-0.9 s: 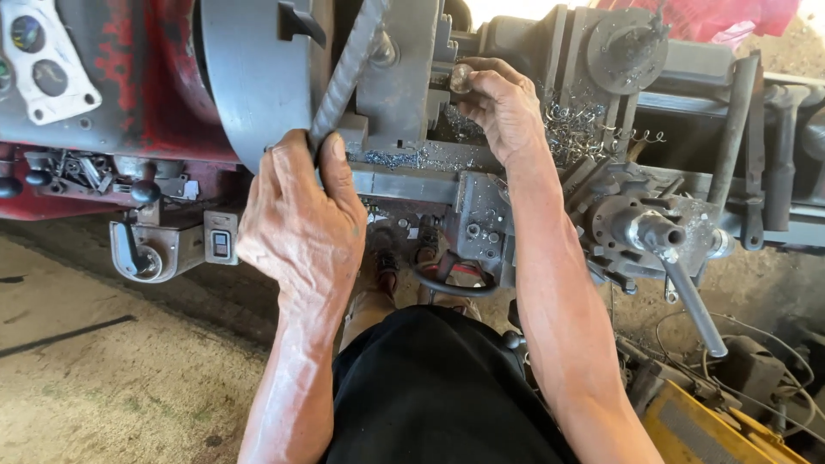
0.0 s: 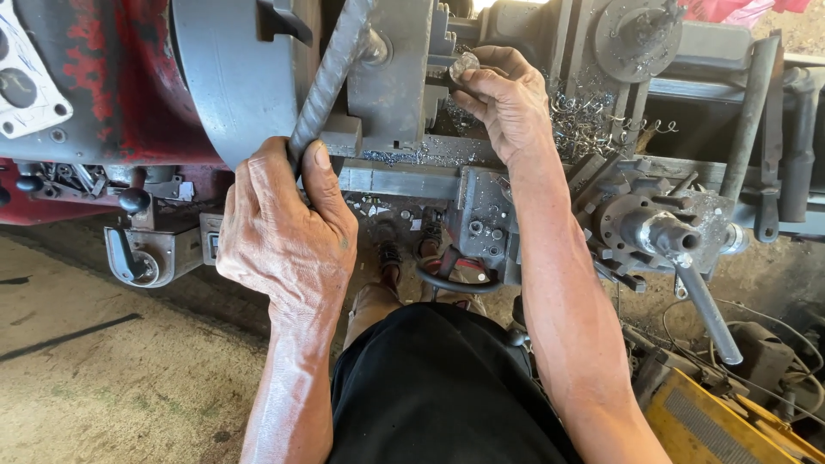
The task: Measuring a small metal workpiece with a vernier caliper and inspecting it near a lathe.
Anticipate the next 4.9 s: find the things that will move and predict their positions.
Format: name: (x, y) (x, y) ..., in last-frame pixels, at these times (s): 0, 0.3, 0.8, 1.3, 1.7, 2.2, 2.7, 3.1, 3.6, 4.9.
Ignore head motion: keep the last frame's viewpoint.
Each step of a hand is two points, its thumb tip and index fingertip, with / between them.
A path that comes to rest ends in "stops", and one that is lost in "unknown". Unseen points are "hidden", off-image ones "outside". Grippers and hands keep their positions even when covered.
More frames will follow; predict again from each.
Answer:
small metal workpiece: (464, 67) (464, 66) (464, 68) (484, 53) (456, 236) (399, 304) (390, 313) (394, 319) (438, 330) (555, 291)
left hand: (316, 147)/(287, 143) (315, 149)/(286, 144) (316, 148)/(284, 146) (313, 153)/(283, 150) (379, 248)/(319, 201) (414, 307)/(388, 282) (402, 321)/(376, 280) (399, 318)/(389, 287) (440, 344)/(435, 312) (558, 304)/(553, 280)
right hand: (463, 78)/(479, 55) (462, 75)/(476, 48) (462, 74)/(470, 52) (484, 65)/(492, 37) (459, 259)/(473, 198) (392, 346)/(416, 291) (382, 341)/(388, 313) (386, 350)/(399, 315) (431, 354)/(448, 325) (609, 348)/(612, 334)

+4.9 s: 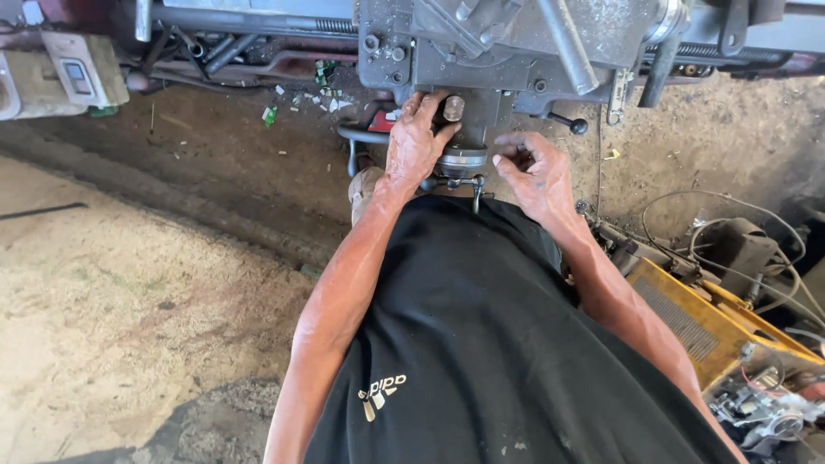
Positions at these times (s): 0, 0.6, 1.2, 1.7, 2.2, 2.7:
small metal workpiece: (452, 108) (450, 111) (423, 121) (249, 199) (182, 215) (151, 192)
left hand: (458, 126)/(448, 91) (419, 157)/(416, 130) (374, 183)/(372, 165) (243, 224)/(227, 185) (176, 237)/(156, 198) (142, 213)/(136, 173)
right hand: (498, 158)/(501, 141) (447, 128)/(451, 95) (423, 137)/(428, 108) (252, 220)/(258, 175) (190, 236)/(189, 191) (155, 216)/(157, 171)

